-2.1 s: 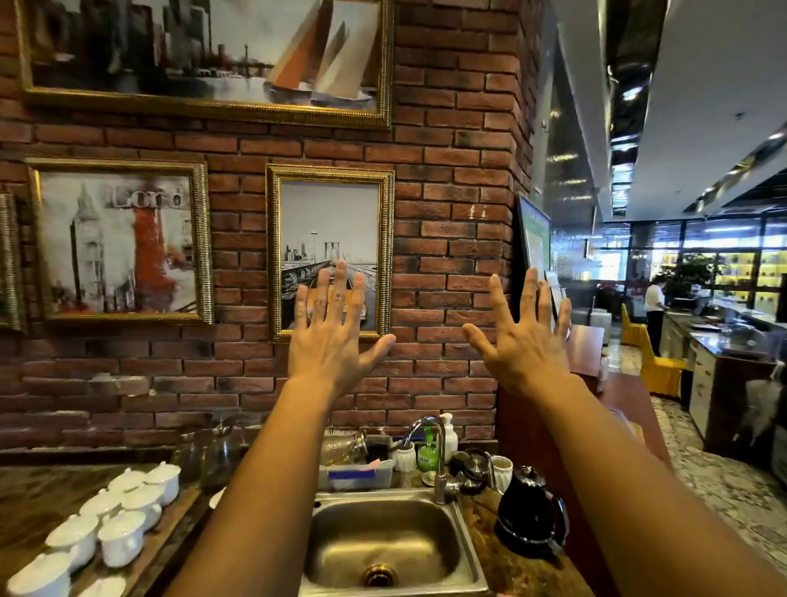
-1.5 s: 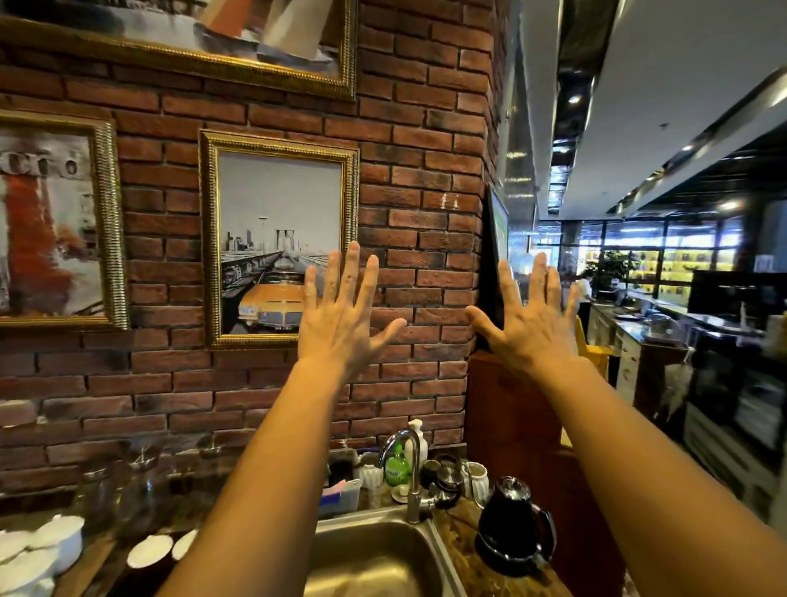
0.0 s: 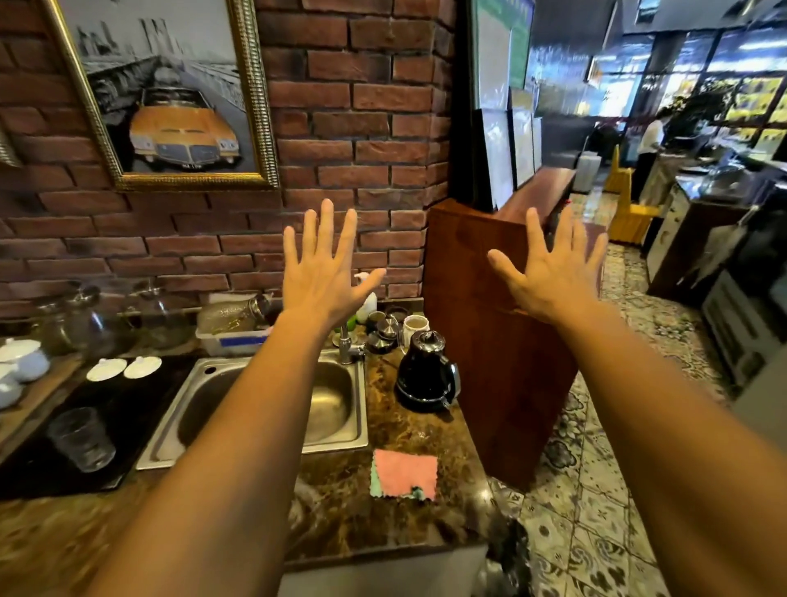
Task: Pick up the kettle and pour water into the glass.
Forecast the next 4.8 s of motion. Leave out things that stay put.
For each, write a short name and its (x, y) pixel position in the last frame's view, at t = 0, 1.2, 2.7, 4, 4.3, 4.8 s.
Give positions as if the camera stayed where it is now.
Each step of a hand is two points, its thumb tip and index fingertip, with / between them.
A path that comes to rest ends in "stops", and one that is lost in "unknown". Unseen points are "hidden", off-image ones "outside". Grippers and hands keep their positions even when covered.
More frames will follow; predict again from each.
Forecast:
black gooseneck kettle: (425, 369) (425, 369) (427, 372) (408, 332) (413, 314) (431, 309)
left hand: (382, 268)/(348, 209) (394, 349)/(375, 322) (401, 359)/(402, 374) (374, 330)/(397, 333) (378, 311)/(399, 313) (391, 309)/(407, 326)
right hand: (495, 251)/(534, 211) (447, 336)/(469, 322) (433, 346)/(450, 372) (417, 298)/(438, 326) (426, 280)/(446, 308) (445, 259)/(475, 298)

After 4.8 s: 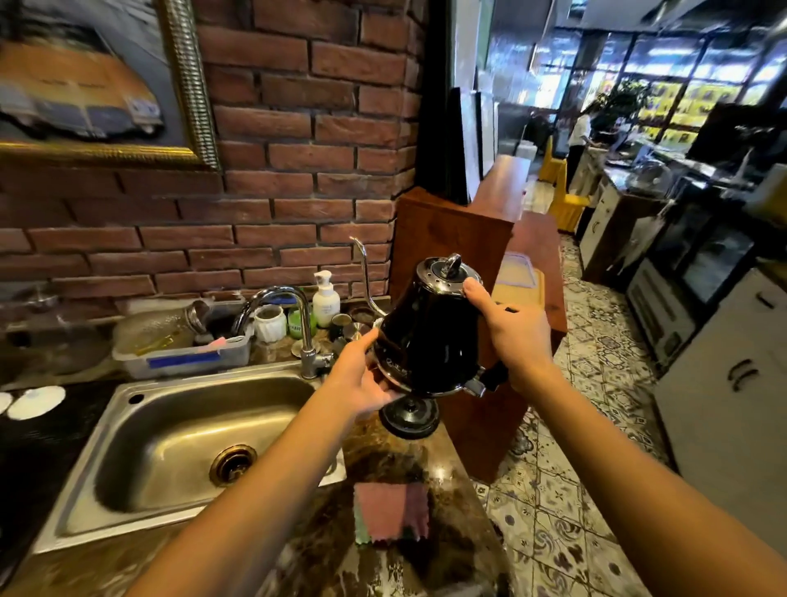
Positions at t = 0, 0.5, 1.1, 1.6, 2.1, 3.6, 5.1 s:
black gooseneck kettle: (432, 330) (459, 445) outside outside outside outside outside
left hand: (383, 331)/(400, 349) (383, 435)/(403, 450) (118, 585)/outside outside outside outside outside
right hand: (466, 278)/(502, 326) (525, 362)/(568, 432) outside unknown

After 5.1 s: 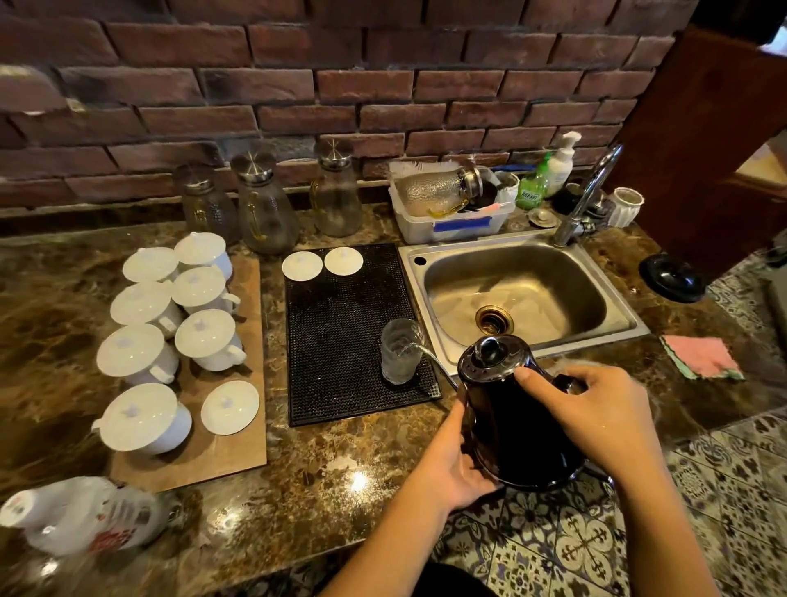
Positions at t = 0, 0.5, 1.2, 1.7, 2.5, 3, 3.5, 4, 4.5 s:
black gooseneck kettle: (514, 418) (522, 410) (541, 402) (556, 402) (552, 398) (494, 326) (453, 274) (443, 257) (471, 316)
left hand: (479, 391)/(502, 428) (481, 386)/(509, 423) (498, 376)/(525, 414) (508, 380)/(544, 413) (507, 383)/(562, 415) (479, 336)/(537, 360) (446, 282)/(534, 285) (439, 269)/(529, 274) (445, 317)/(509, 339)
right hand: (519, 367)/(547, 402) (525, 355)/(555, 397) (545, 343)/(582, 395) (561, 343)/(584, 382) (528, 328)/(565, 358) (422, 265)/(465, 258) (355, 241)/(368, 211) (344, 209)/(355, 173) (400, 260)/(441, 255)

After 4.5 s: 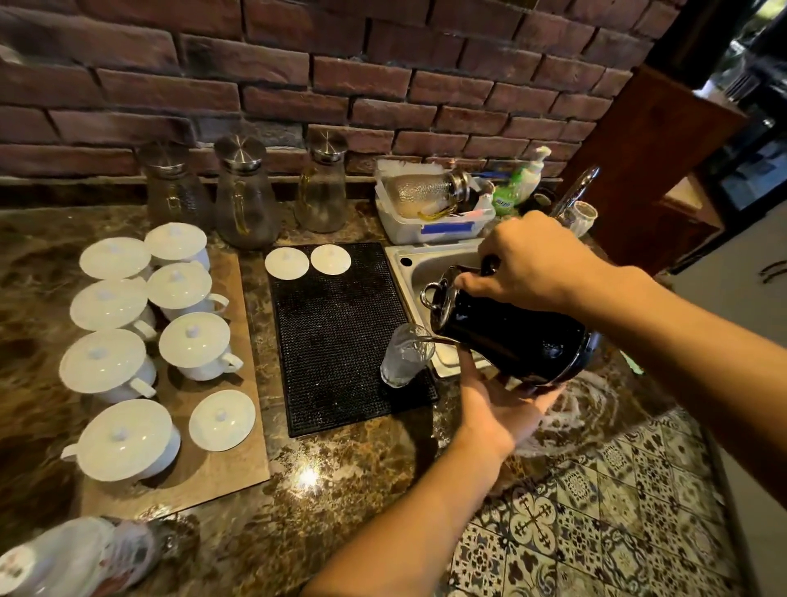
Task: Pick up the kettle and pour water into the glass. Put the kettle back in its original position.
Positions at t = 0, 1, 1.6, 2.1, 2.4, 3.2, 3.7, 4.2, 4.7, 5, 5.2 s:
black gooseneck kettle: (510, 330) (518, 351) (494, 334) (526, 359) (556, 350) (672, 298) (722, 258) (756, 247) outside outside outside
left hand: (482, 330)/(529, 349) (488, 349)/(532, 364) (473, 344)/(502, 352) (547, 350)/(544, 364) (579, 343)/(578, 359) (699, 295)/(693, 301) (748, 252)/(730, 257) (780, 238)/(782, 244) outside outside outside
right hand: (453, 276)/(487, 270) (484, 295)/(520, 304) (536, 296)/(557, 313) (611, 351)/(622, 378) (666, 353)/(663, 377) outside/(784, 321) outside outside outside outside outside

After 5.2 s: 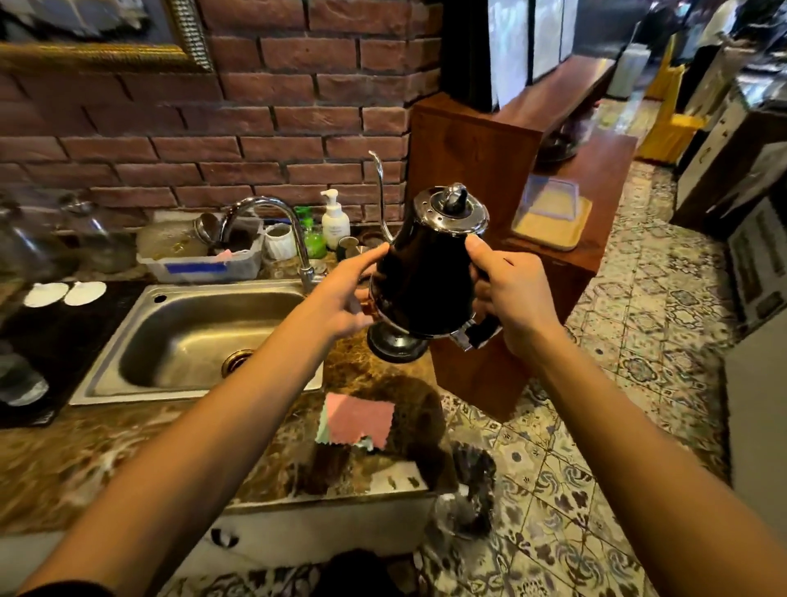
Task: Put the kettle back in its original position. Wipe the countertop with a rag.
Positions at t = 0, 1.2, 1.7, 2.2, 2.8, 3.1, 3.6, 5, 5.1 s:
black gooseneck kettle: (430, 266) (408, 319) (400, 316) (393, 318) (378, 292) stops
pink and green rag: (355, 421) (355, 421) (355, 421) (355, 421) (355, 421) (355, 421) (359, 410) (319, 459) (293, 472)
left hand: (393, 250)/(398, 267) (383, 330)/(382, 331) (377, 328)/(373, 329) (367, 326)/(363, 326) (357, 313)/(353, 314) (360, 377)/(361, 374) (342, 402)/(335, 397) (290, 500)/(294, 440) (263, 515)/(267, 450)
right hand: (468, 235)/(475, 282) (418, 291)/(423, 324) (403, 296)/(408, 317) (388, 303)/(385, 323) (371, 280)/(365, 305) (368, 344)/(388, 337) (383, 403)/(383, 403) (344, 448)/(337, 445) (317, 458)/(305, 450)

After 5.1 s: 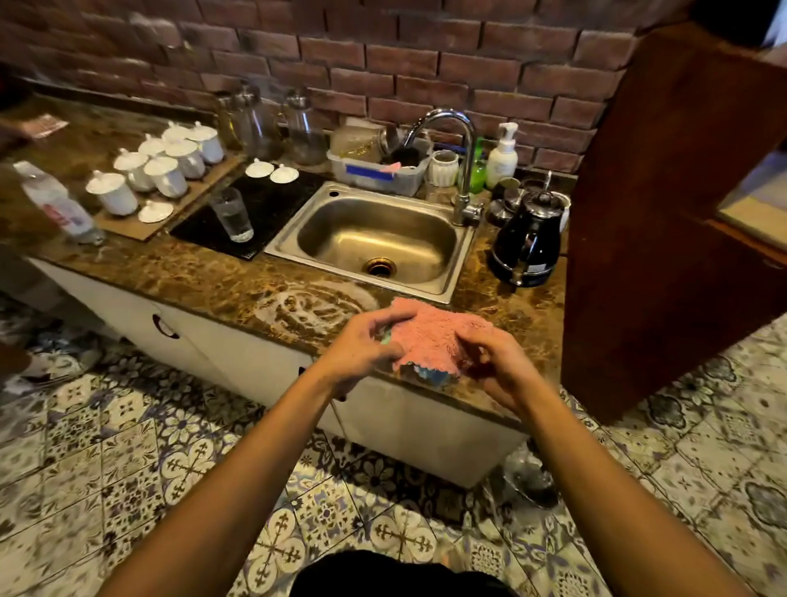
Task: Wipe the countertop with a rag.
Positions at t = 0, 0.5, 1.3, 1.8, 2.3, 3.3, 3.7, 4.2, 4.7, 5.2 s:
pink and green rag: (433, 338) (294, 358) (354, 302) (469, 308) (415, 331) (441, 319) (407, 309) (358, 331) (405, 302) (366, 298)
left hand: (404, 357)/(418, 312) (262, 375)/(291, 329) (298, 303)/(309, 271) (236, 293)/(237, 287) (244, 291)/(249, 273) (250, 288)/(257, 272) stops
right hand: (456, 335)/(449, 324) (302, 352)/(301, 351) (364, 286)/(359, 286) (449, 309)/(462, 296) (392, 328)/(409, 321) (442, 296)/(433, 312) (385, 307)/(399, 296) (367, 316)/(356, 317) (396, 282)/(400, 284) (352, 300)/(356, 292)

